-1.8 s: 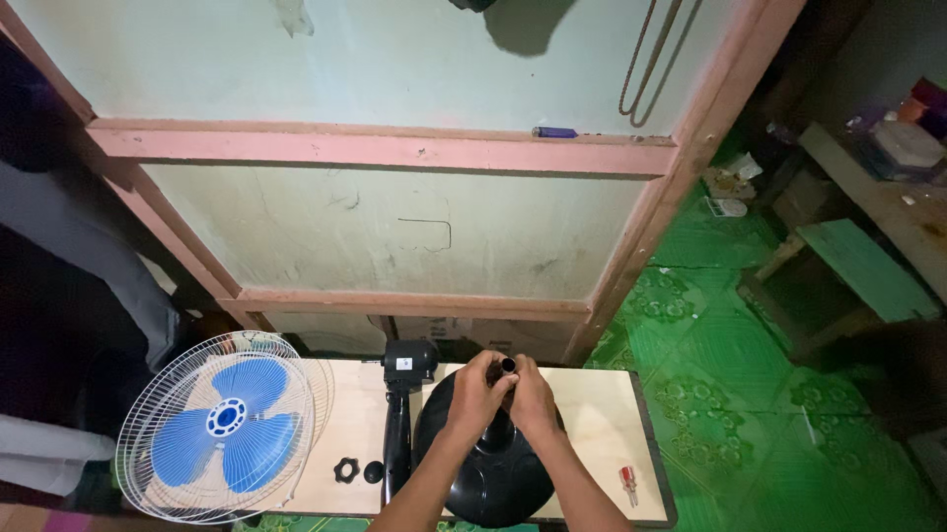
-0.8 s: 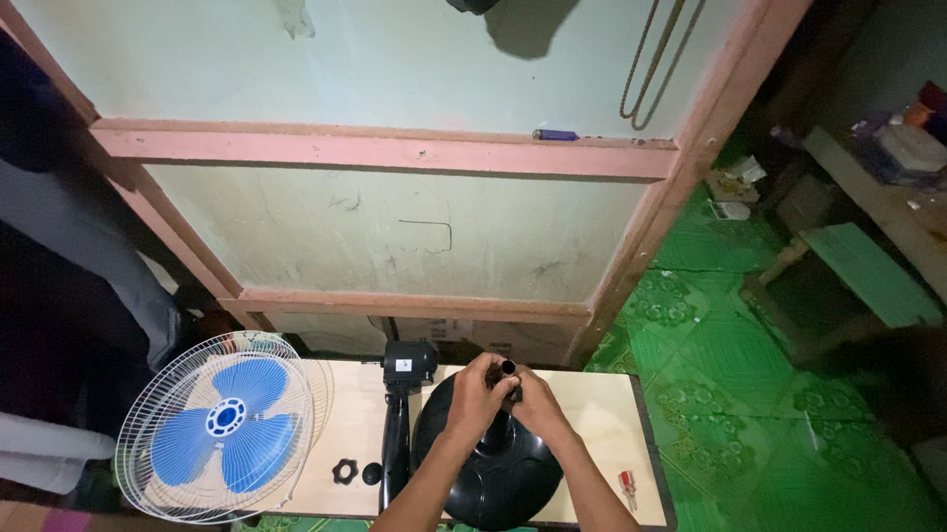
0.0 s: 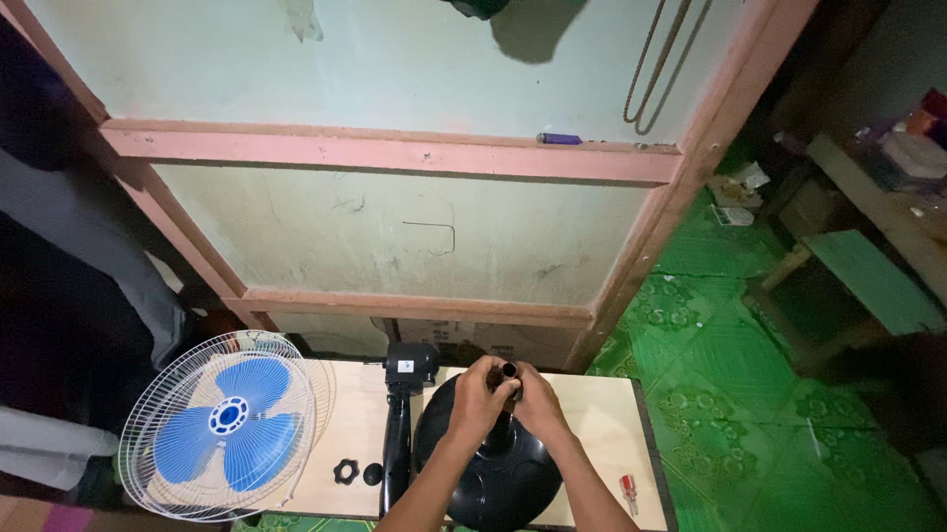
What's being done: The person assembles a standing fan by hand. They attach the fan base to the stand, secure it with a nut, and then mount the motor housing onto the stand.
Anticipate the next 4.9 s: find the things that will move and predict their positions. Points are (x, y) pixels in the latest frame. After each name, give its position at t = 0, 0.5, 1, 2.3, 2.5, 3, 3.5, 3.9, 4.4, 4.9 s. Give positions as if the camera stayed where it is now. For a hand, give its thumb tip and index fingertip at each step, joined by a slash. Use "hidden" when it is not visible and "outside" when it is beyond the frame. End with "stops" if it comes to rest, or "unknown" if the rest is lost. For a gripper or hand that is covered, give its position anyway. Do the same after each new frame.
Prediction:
right hand: (500, 397)/(509, 373) (500, 400)/(507, 375) (502, 400)/(502, 371) (499, 395)/(501, 372) (503, 377)/(506, 375) (502, 394)/(501, 368) (522, 367)/(509, 376) (499, 400)/(502, 372) (520, 367)/(513, 377) (500, 399)/(514, 383)

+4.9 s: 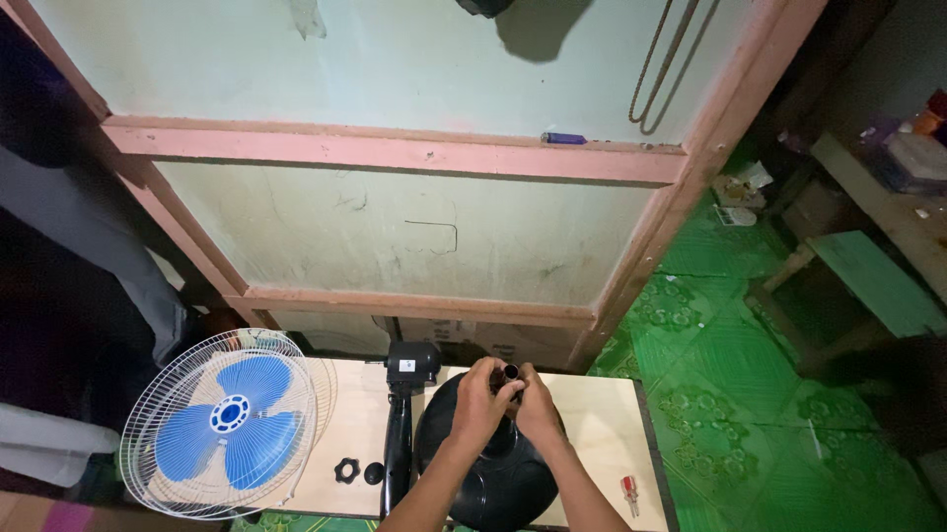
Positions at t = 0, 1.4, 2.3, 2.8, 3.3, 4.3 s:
right hand: (503, 399)/(517, 383) (523, 362)/(512, 376) (516, 390)/(512, 377) (513, 394)/(506, 378) (515, 377)/(505, 373) (499, 401)/(507, 377)

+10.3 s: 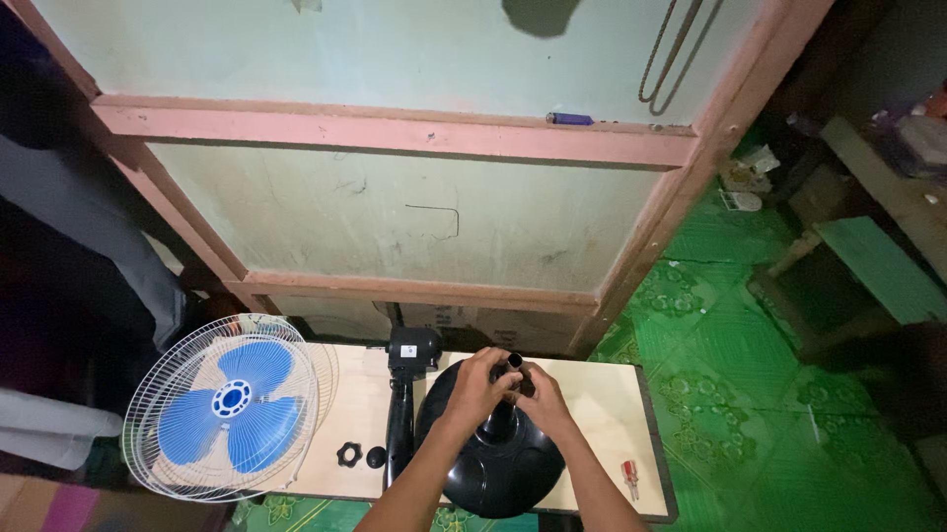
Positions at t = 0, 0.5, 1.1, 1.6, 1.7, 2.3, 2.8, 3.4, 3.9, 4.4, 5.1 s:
black round fan base with stand pole: (497, 430) (500, 430) (499, 428) (495, 420) (495, 420) (495, 420) (495, 420) (495, 423) (504, 420) (511, 414) (510, 413)
left hand: (517, 377)/(511, 360) (521, 375)/(514, 360) (517, 376)/(511, 353) (483, 390)/(481, 364) (474, 393)/(471, 369) (445, 428)/(439, 408) (431, 472)/(425, 453) (472, 414)/(463, 390) (524, 379)/(513, 345) (529, 362)/(520, 342) (526, 372)/(515, 344)
right hand: (505, 393)/(507, 371) (505, 389)/(512, 363) (501, 389)/(513, 361) (512, 399)/(527, 370) (518, 403)/(530, 379) (517, 435)/(514, 428) (518, 442)/(516, 432) (493, 401)/(504, 374) (529, 353)/(514, 361) (518, 385)/(517, 360) (509, 387)/(519, 355)

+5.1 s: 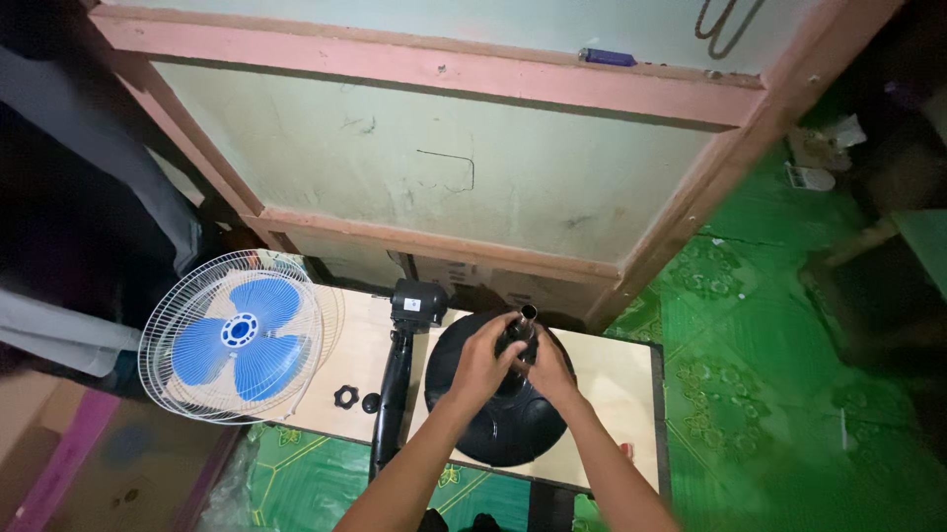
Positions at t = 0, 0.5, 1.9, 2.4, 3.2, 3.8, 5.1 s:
left hand: (522, 344)/(514, 313) (461, 392)/(456, 374) (350, 451)/(348, 436) (360, 447)/(349, 423) (383, 421)/(372, 402) (399, 421)/(379, 393) (421, 446)/(393, 417)
right hand: (506, 355)/(521, 323) (529, 384)/(533, 373) (437, 419)/(444, 411) (422, 419)/(433, 408) (406, 390)/(426, 374) (393, 372)/(423, 353) (392, 368)/(419, 352)

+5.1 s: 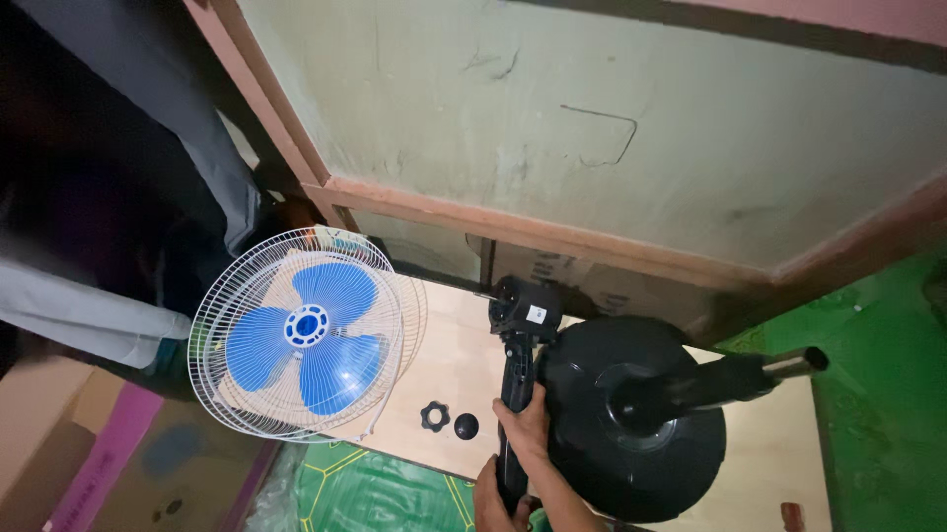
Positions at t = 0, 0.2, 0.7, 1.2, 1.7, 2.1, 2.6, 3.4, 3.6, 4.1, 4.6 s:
black fan motor housing with neck column: (519, 362) (528, 366) (542, 356) (569, 355) (611, 353) (645, 348) (696, 361) (704, 436) (702, 448) (699, 458) (698, 450)
left hand: (525, 503)/(490, 461) (527, 514)/(494, 467) (551, 529)/(517, 466) outside/(548, 484) outside/(581, 484) outside/(595, 491) outside/(593, 526) (735, 517)/(562, 296) outside/(574, 283) outside/(588, 282) outside/(585, 290)
right hand: (496, 402)/(527, 382) (502, 411)/(533, 392) (514, 432)/(536, 402) (548, 494)/(561, 446) outside/(589, 481) outside/(616, 500) outside/(670, 490) outside/(679, 531) outside outside outside/(678, 523)

